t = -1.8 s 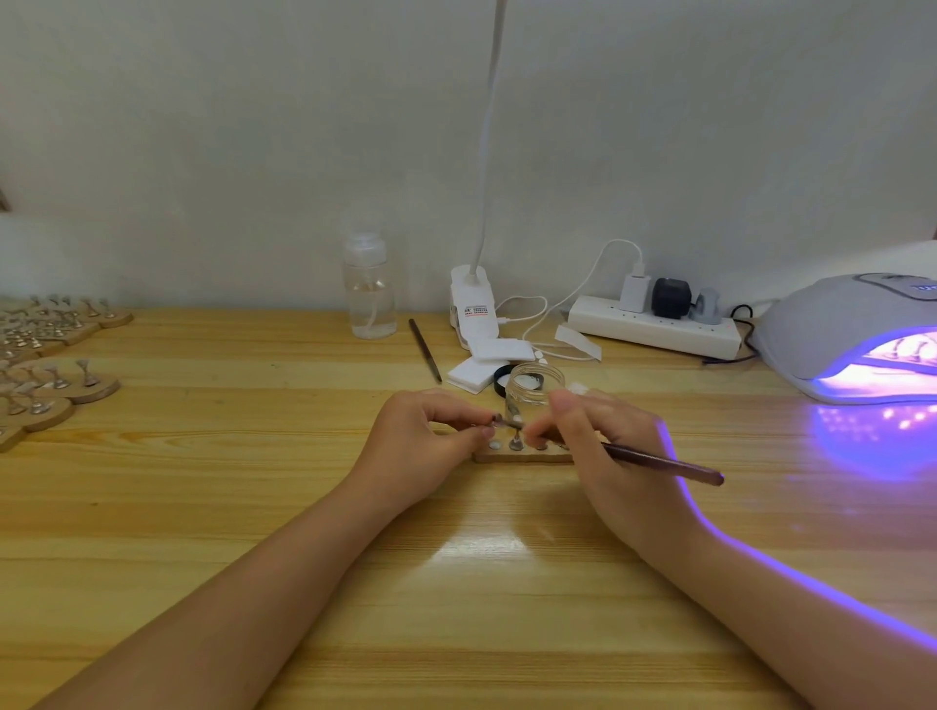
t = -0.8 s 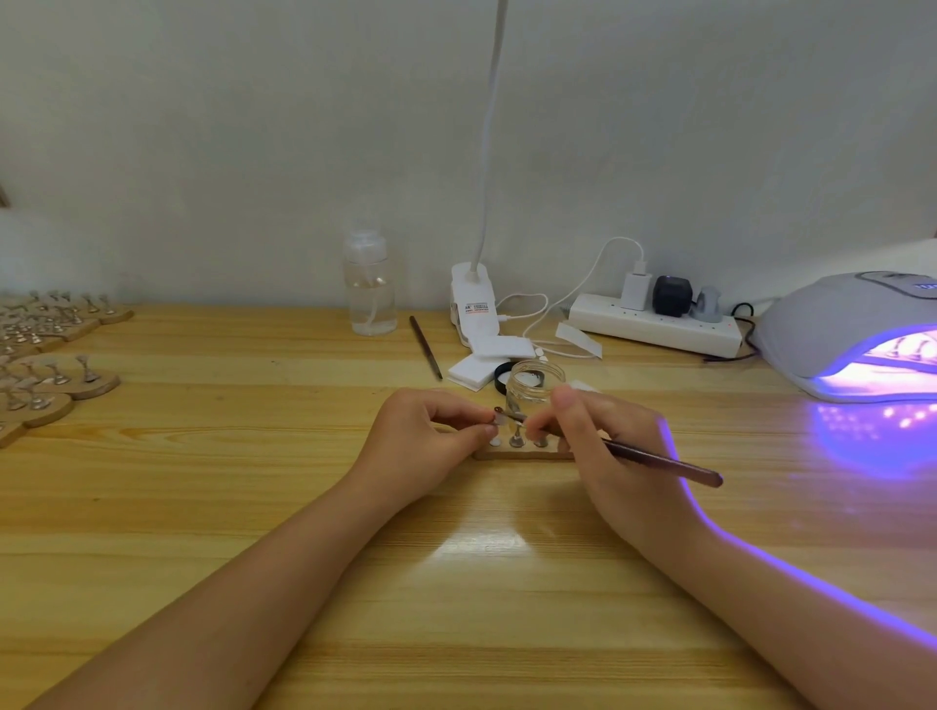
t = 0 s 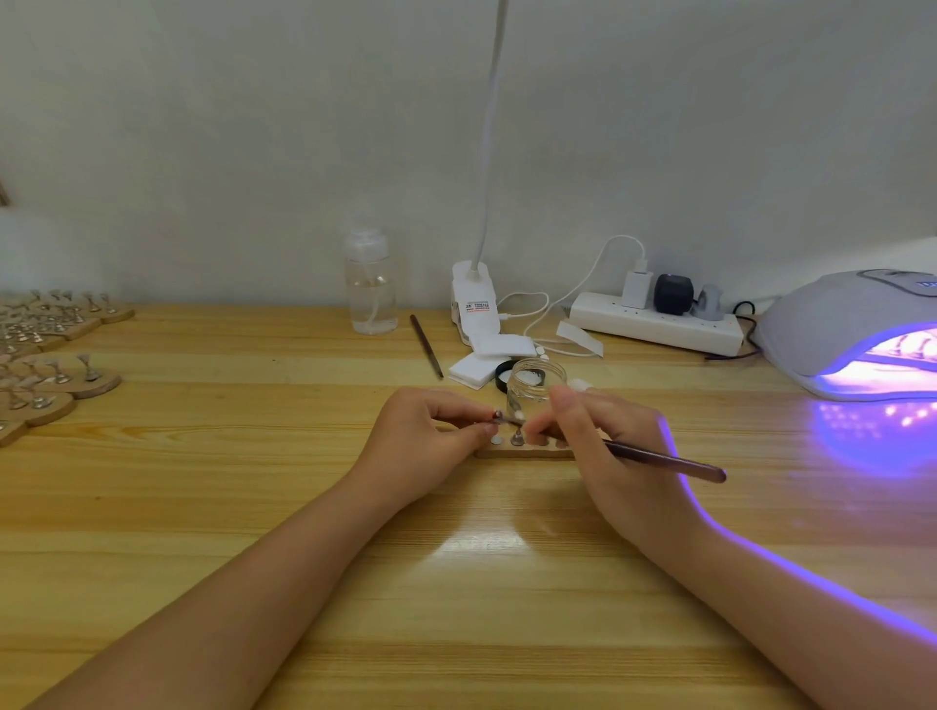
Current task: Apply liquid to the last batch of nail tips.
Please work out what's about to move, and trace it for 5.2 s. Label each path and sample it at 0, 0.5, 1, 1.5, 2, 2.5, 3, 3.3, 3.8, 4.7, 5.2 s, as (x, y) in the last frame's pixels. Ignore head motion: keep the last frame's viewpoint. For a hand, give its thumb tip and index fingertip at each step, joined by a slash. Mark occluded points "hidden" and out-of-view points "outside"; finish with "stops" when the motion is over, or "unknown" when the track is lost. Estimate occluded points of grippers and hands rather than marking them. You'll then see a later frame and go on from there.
brown-handled nail brush: (615, 448) (615, 449) (620, 446) (620, 445) (618, 441) (636, 444) (623, 449) stops
right hand: (550, 386)/(522, 431) (563, 386)/(523, 437) (558, 384)/(526, 434) (553, 381)/(527, 431) (559, 380)/(530, 428) (572, 374)/(540, 437) (556, 388)/(525, 444) (552, 383)/(526, 439) (561, 389)/(524, 439) (557, 381)/(532, 443) (565, 387)/(530, 447)

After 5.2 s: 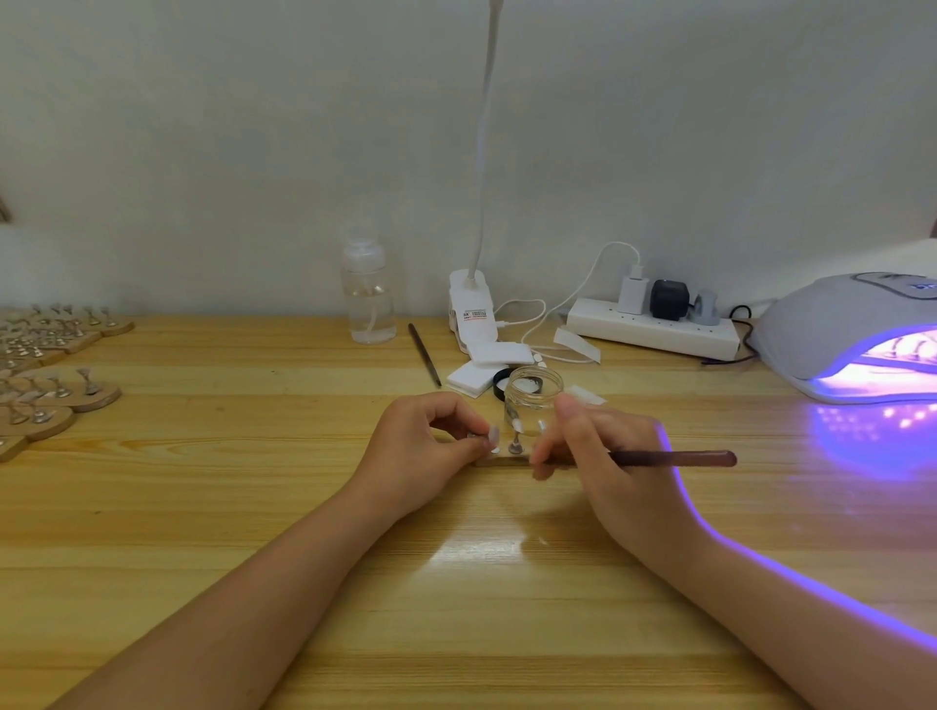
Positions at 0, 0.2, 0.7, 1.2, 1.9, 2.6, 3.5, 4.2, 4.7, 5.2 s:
brown-handled nail brush: (615, 458) (614, 454) (616, 452) (622, 453) (620, 450) (641, 444) (657, 423) (613, 316) (591, 325) (640, 312)
wooden nail stand base strip: (523, 461) (523, 461) (523, 461) (523, 461) (523, 461) (523, 461) (545, 455) (533, 450) stops
nail tip on metal peg: (492, 436) (492, 436) (494, 434) (491, 432) (485, 414) (493, 425) stops
left hand: (503, 437)/(496, 438) (502, 439)/(496, 438) (503, 438)/(495, 439) (504, 435)/(494, 437) (495, 422)/(502, 411) (501, 434)/(506, 425) (520, 456)/(516, 424) (506, 447)/(507, 421) (518, 439)/(507, 430) (516, 439)/(508, 433)
right hand: (560, 395)/(527, 455) (552, 392)/(524, 445) (551, 390)/(523, 440) (560, 390)/(530, 445) (571, 386)/(529, 427) (584, 375)/(546, 427) (590, 364)/(578, 375) (550, 292)/(586, 329) (524, 311)/(564, 347) (586, 282)/(619, 334)

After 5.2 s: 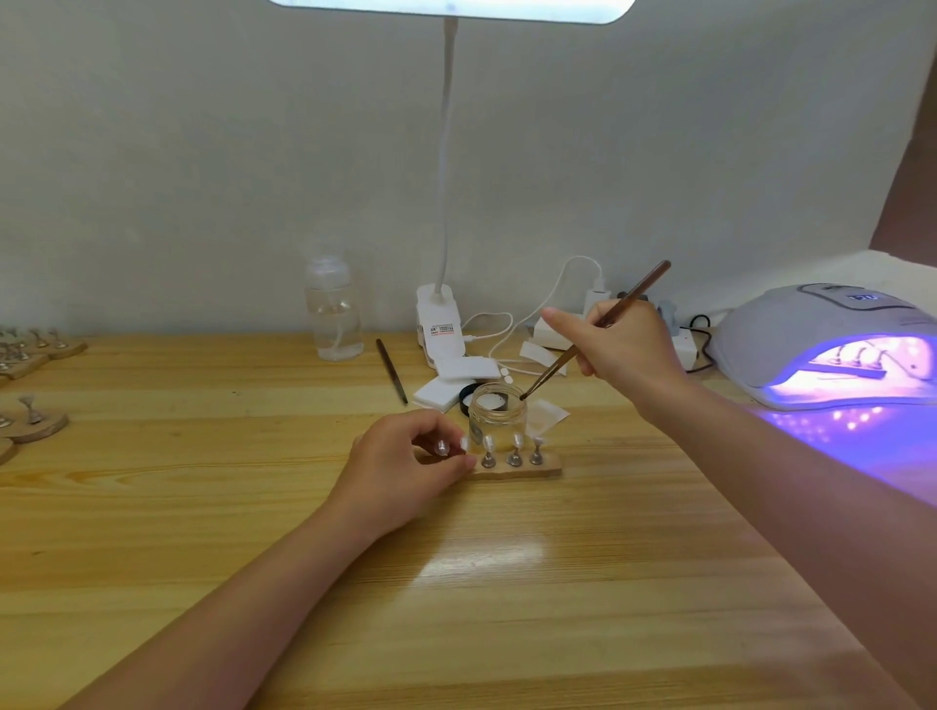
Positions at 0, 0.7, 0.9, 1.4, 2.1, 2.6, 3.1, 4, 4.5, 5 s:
brown-handled nail brush: (596, 329) (600, 427) (603, 460) (602, 473) (588, 466) (593, 466) (601, 470) (574, 478) (578, 476) (581, 474)
nail tip on metal peg: (464, 448) (460, 444) (458, 435) (459, 431) (456, 432) (457, 431) (455, 429) (445, 429) stops
left hand: (478, 457)/(469, 453) (472, 445)/(470, 445) (470, 441)/(472, 437) (469, 434)/(472, 403) (469, 432)/(475, 404) (468, 431)/(473, 404) (465, 431)/(473, 408) (459, 428)/(463, 416) stops
right hand: (544, 300)/(576, 351) (558, 372)/(520, 376) (552, 392)/(510, 425) (557, 400)/(507, 452) (544, 398)/(494, 429) (551, 399)/(498, 438) (557, 399)/(504, 448) (523, 407)/(486, 439) (529, 404)/(488, 432) (532, 408)/(488, 453)

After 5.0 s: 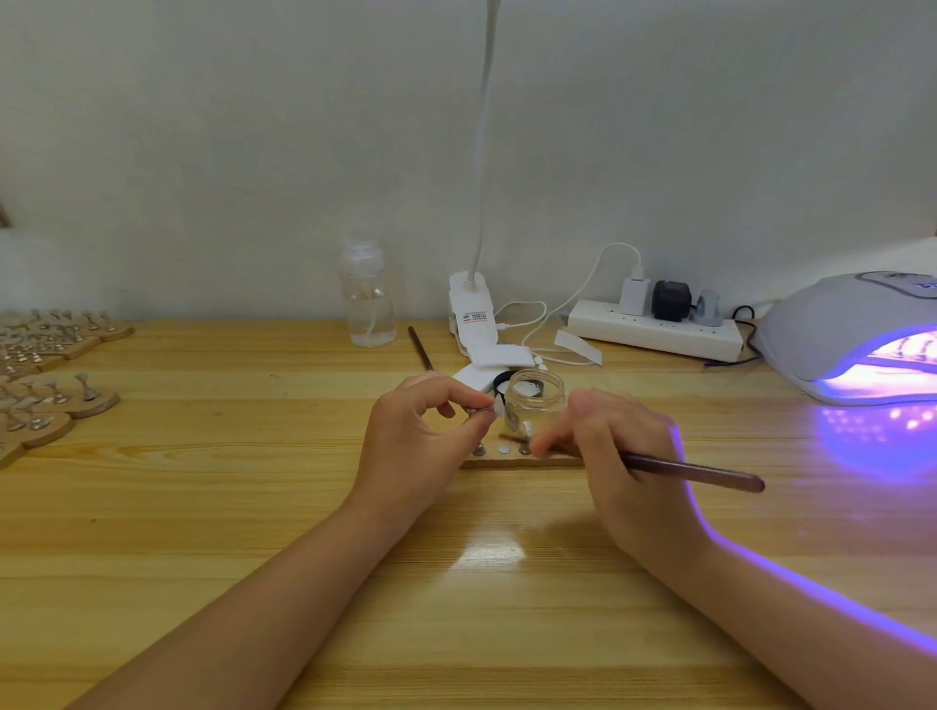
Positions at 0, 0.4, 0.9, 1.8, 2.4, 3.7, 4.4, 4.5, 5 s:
brown-handled nail brush: (630, 460) (634, 467) (634, 462) (635, 463) (621, 469) (641, 457) (651, 438) (660, 430) (663, 422)
nail tip on metal peg: (492, 408) (491, 405) (493, 408) (496, 412) (494, 412) (494, 408) (491, 398) (493, 396) (511, 420)
left hand: (498, 413)/(500, 402) (500, 411)/(501, 399) (501, 411)/(501, 403) (502, 412)/(501, 408) (498, 414)/(500, 408) (502, 411)/(500, 403) (504, 407)/(489, 383) (505, 409)/(492, 395) (519, 429)/(518, 402)
right hand: (578, 391)/(530, 437) (571, 392)/(531, 423) (583, 387)/(530, 429) (582, 389)/(531, 428) (568, 386)/(526, 420) (594, 379)/(534, 425) (611, 368)/(553, 422) (624, 358)/(566, 411) (634, 355)/(570, 404)

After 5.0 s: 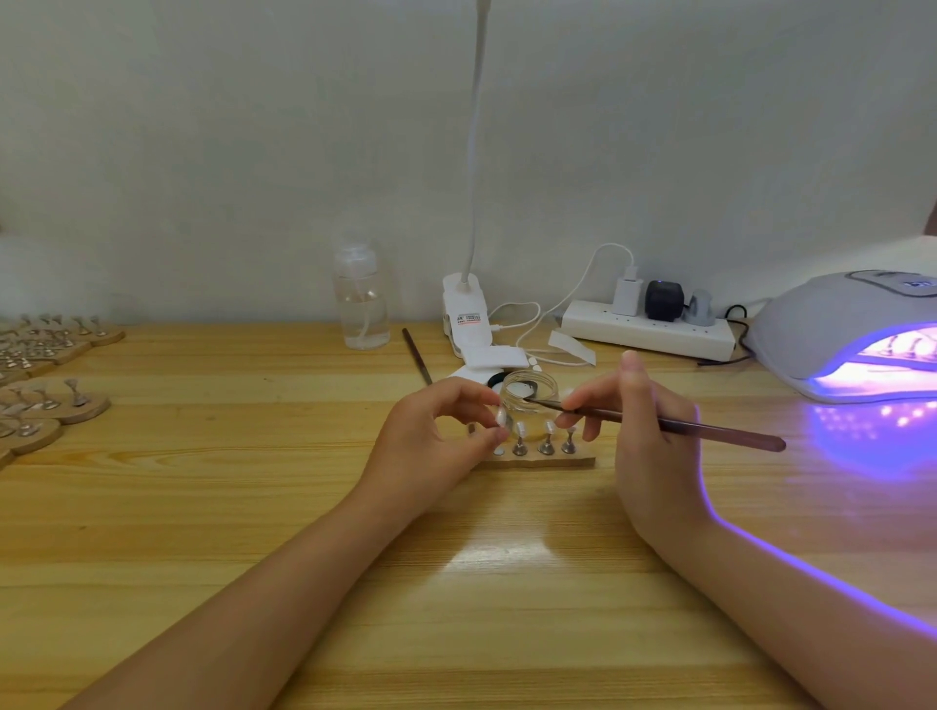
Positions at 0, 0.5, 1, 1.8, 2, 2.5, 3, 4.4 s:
brown-handled nail brush: (654, 422) (654, 423) (657, 422) (661, 410) (666, 389) (600, 322) (576, 335) (643, 425)
nail tip on metal peg: (501, 422) (503, 433) (482, 440) stops
nail tip on metal peg: (520, 441) (520, 441) (520, 441) (503, 443) (503, 443) (507, 432) (500, 408) (492, 401)
left hand: (513, 430)/(511, 404) (519, 441)/(507, 397) (531, 458)/(510, 400) (516, 458)/(510, 447) (516, 456)/(512, 452) (513, 434)/(518, 434) (508, 421)/(514, 409) (493, 412)/(503, 398)
right hand: (625, 355)/(562, 405) (623, 356)/(561, 403) (628, 357)/(566, 402) (596, 351)/(572, 381) (604, 330)/(593, 352) (535, 301)/(575, 338) (512, 325)/(552, 357) (575, 362)/(536, 404)

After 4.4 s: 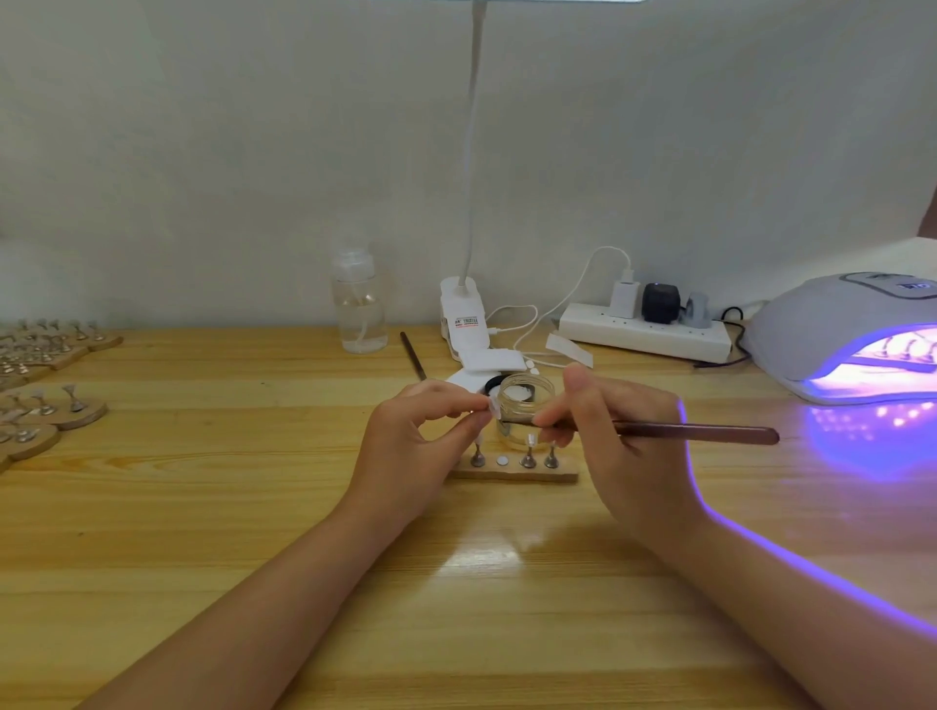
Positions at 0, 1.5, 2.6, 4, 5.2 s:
brown-handled nail brush: (638, 429) (620, 434) (618, 432) (637, 426) (613, 436)
right hand: (571, 367)/(533, 408) (563, 367)/(521, 405) (559, 366)/(517, 404) (583, 362)/(535, 388) (562, 371)/(514, 405)

